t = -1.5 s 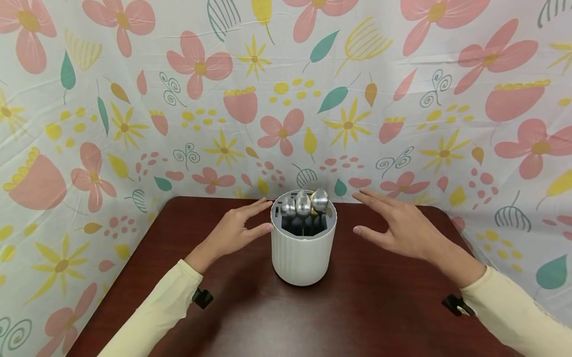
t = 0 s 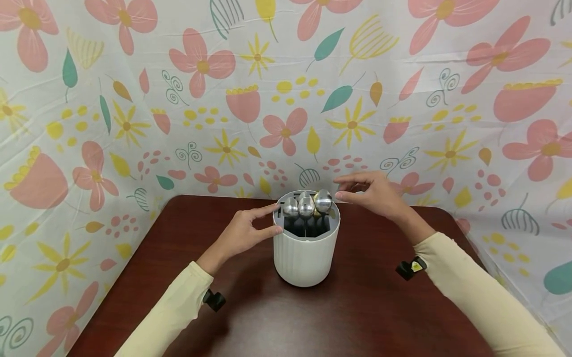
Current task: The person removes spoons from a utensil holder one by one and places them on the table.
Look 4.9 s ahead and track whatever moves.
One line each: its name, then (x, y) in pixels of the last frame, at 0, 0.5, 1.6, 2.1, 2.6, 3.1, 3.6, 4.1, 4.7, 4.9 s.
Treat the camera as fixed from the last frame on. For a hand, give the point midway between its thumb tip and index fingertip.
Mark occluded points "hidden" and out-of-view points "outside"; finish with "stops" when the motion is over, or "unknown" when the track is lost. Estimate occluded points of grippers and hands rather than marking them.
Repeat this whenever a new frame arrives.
silver spoon: (323, 204) (323, 204) (322, 204) (324, 205) (325, 201) (328, 195) (331, 183) (347, 170) (367, 176) (369, 183)
right hand: (345, 189) (339, 194) (337, 200) (338, 200) (340, 197) (342, 185) (346, 170) (365, 150) (386, 154) (387, 162)

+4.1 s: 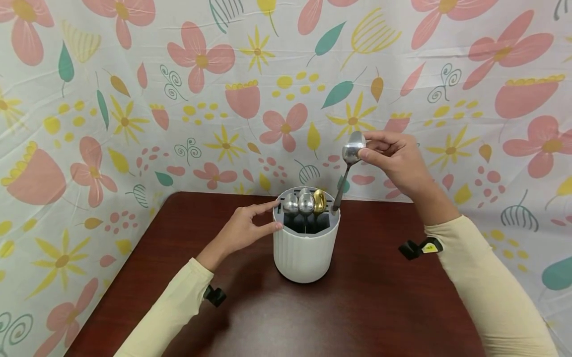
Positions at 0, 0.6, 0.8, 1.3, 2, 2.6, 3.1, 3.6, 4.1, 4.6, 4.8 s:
silver spoon: (348, 167) (368, 173) (370, 180) (365, 200) (359, 223) (355, 237) (352, 242) (351, 244) (349, 246) stops
right hand: (366, 146) (388, 150) (388, 159) (383, 181) (377, 203) (370, 215) (367, 221) (365, 223) (362, 225) stops

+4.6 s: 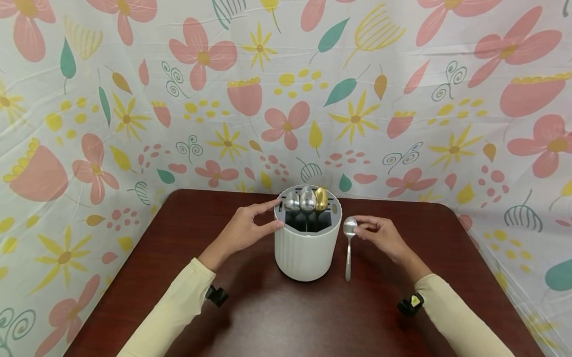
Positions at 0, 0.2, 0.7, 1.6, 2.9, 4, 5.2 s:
right hand: (363, 224) (362, 224) (361, 224) (361, 228) (359, 233) (362, 237) (366, 198)

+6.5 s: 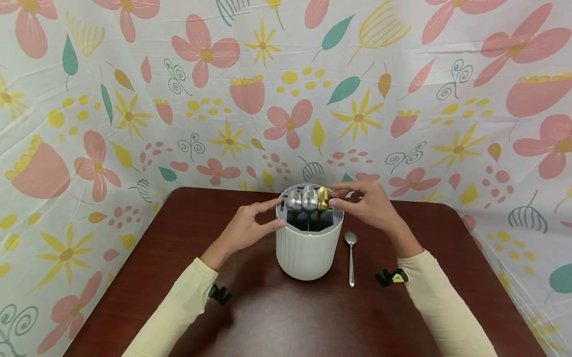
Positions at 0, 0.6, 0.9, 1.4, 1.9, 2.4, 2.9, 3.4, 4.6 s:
ornate gold spoon: (323, 201) (322, 201) (322, 201) (324, 201) (325, 200) (326, 199) (326, 197) (329, 193) (359, 173)
right hand: (340, 196) (335, 197) (334, 197) (337, 197) (338, 194) (340, 188) (341, 184) (344, 174) (381, 146)

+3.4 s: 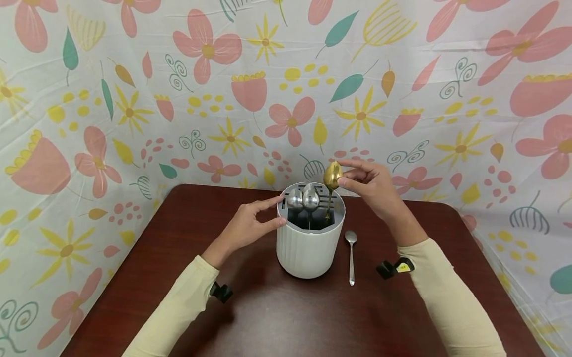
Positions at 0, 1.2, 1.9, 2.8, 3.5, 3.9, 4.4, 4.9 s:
ornate gold spoon: (331, 191) (362, 172) (377, 195) (375, 224) (373, 242) (372, 246) (372, 250) (372, 252)
right hand: (347, 173) (384, 144) (398, 171) (393, 199) (388, 217) (388, 222) (386, 227) (384, 228)

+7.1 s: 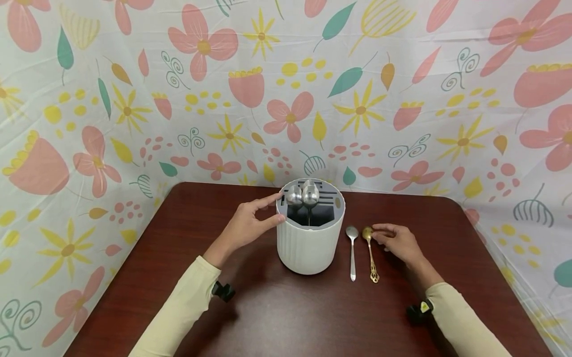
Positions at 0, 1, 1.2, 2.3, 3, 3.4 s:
right hand: (381, 230) (384, 219) (383, 210) (344, 193) (330, 197) (324, 198)

